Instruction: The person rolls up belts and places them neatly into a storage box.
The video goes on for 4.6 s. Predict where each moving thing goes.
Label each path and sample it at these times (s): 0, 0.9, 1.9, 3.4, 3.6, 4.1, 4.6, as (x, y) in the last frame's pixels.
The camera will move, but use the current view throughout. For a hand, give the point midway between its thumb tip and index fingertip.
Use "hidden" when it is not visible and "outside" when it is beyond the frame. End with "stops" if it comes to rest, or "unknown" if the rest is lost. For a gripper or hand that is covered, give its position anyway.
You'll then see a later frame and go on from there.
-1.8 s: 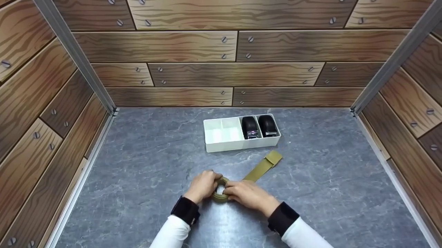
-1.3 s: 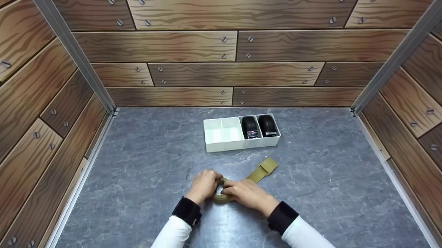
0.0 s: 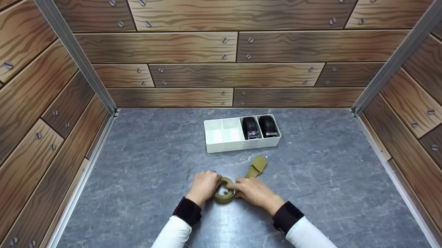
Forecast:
olive canvas belt: (224, 190) (222, 193) (224, 189) (231, 179) stops
left hand: (226, 183) (227, 186) (221, 186) (228, 170) (235, 175) (232, 172) (231, 173)
right hand: (236, 193) (233, 203) (234, 201) (242, 185) (243, 183) (243, 173) (244, 173)

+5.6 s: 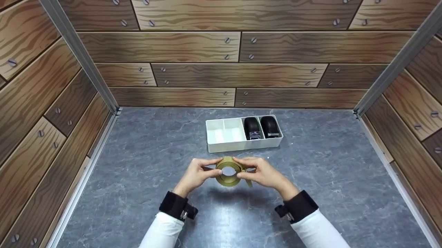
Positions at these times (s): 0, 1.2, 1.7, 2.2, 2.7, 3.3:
olive canvas belt: (229, 172) (235, 168) (240, 151) (240, 132) (234, 134) (233, 137)
left hand: (229, 168) (229, 158) (227, 155) (229, 159) (233, 167) (234, 170)
right hand: (242, 169) (243, 163) (250, 148) (249, 132) (242, 134) (238, 140)

